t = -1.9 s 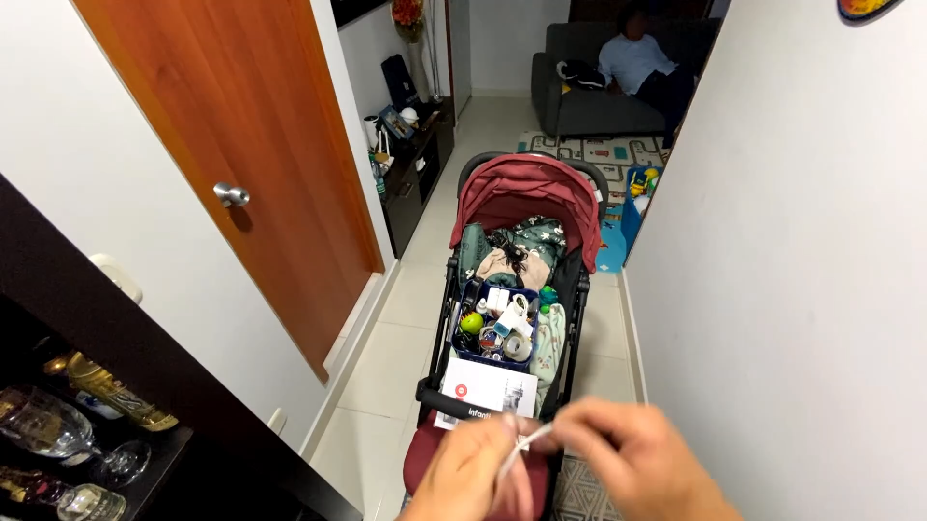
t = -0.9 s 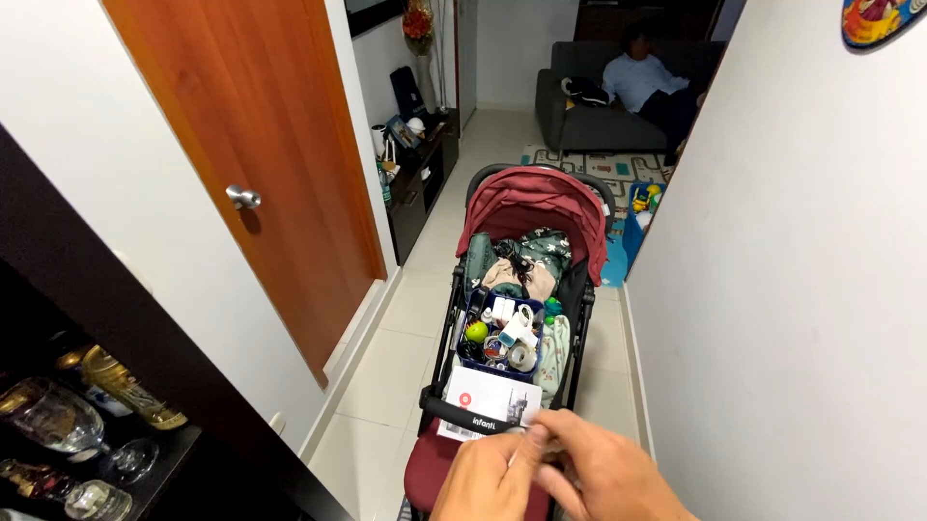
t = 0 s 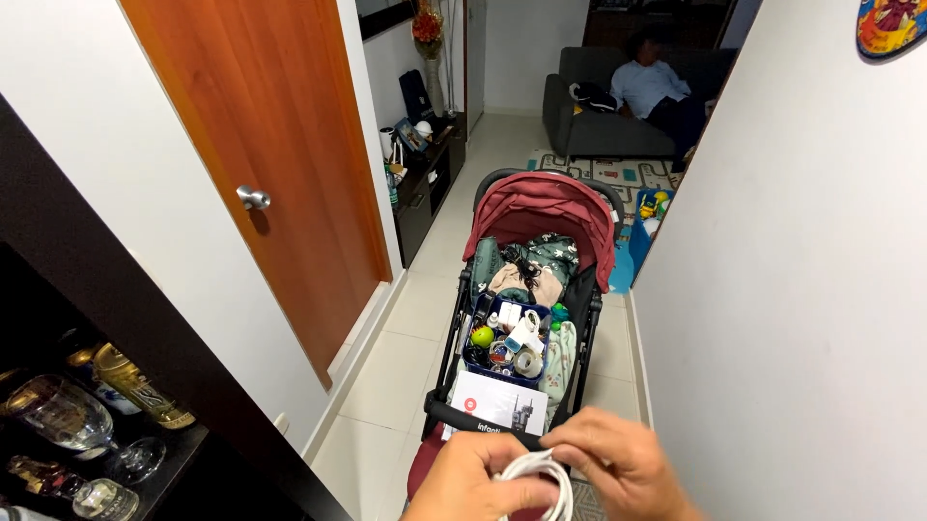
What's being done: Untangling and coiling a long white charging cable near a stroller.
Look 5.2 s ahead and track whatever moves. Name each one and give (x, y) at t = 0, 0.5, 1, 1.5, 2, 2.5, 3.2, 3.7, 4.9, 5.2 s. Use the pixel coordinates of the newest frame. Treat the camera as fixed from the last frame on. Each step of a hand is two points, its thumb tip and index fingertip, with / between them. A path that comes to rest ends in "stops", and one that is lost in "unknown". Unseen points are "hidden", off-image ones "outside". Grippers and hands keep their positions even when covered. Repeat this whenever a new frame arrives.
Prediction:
white charging cable: (536, 480) (542, 493) (544, 479) (543, 472) (518, 468) (519, 420) (567, 406) (524, 408) (510, 365) (490, 344)
left hand: (547, 492)/(542, 482) (560, 503)/(542, 489) (525, 461)/(537, 408) (523, 450)/(525, 407) (528, 455)/(533, 438) (528, 398)/(510, 406) (564, 404)/(552, 409) (518, 380)/(509, 376) (499, 345)/(494, 352) (487, 330)/(477, 328)
right hand: (556, 459)/(551, 448) (571, 428)/(562, 413) (566, 450)/(544, 445) (568, 448)/(540, 461) (561, 450)/(535, 418) (536, 430)/(545, 403) (599, 381)/(592, 372) (577, 377)/(550, 358) (514, 354)/(516, 362) (497, 338)/(499, 335)

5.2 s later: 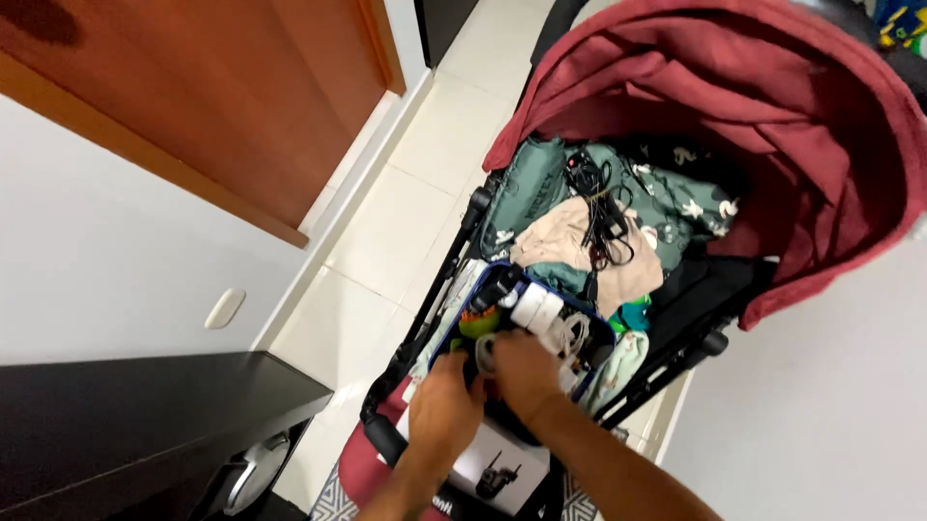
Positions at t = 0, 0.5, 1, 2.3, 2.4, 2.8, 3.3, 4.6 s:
bundled black cable: (601, 214) (601, 214) (601, 214) (601, 214) (601, 191) (672, 234) (504, 425) (475, 295)
left hand: (479, 376)/(466, 362) (484, 326)/(469, 297) (491, 316)/(477, 292) (444, 360)/(428, 336) (452, 377)/(437, 352) (476, 427)/(468, 407) (520, 513)/(526, 439) (484, 340)/(459, 320)
right hand: (496, 364)/(503, 356) (493, 387)/(492, 361) (563, 361)/(566, 344) (619, 255)/(644, 242) (601, 215)/(640, 187) (663, 241)/(666, 228) (505, 442)/(503, 422) (493, 310)/(481, 304)

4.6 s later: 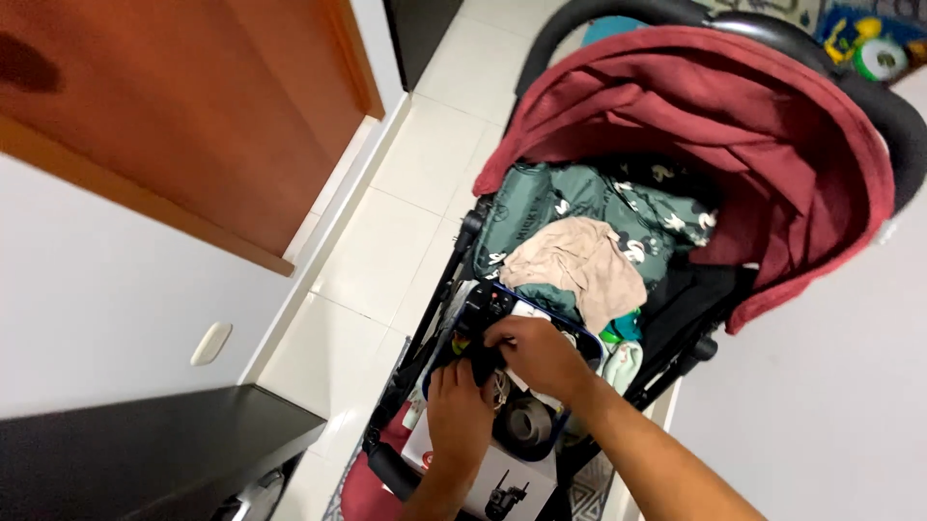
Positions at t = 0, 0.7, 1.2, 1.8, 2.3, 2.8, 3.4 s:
bundled black cable: (482, 330) (483, 329) (488, 327) (494, 328) (513, 354) stops
left hand: (495, 382)/(468, 361) (491, 372)/(471, 356) (495, 380)/(470, 343) (497, 382)/(472, 331) (496, 394)/(484, 368) (481, 412)/(467, 377) (436, 486)/(429, 447)
right hand: (504, 351)/(491, 345) (506, 329)/(493, 319) (516, 327)/(510, 321) (561, 348)/(559, 325) (579, 459)/(578, 443) (590, 455)/(593, 445) (558, 512)/(574, 478)

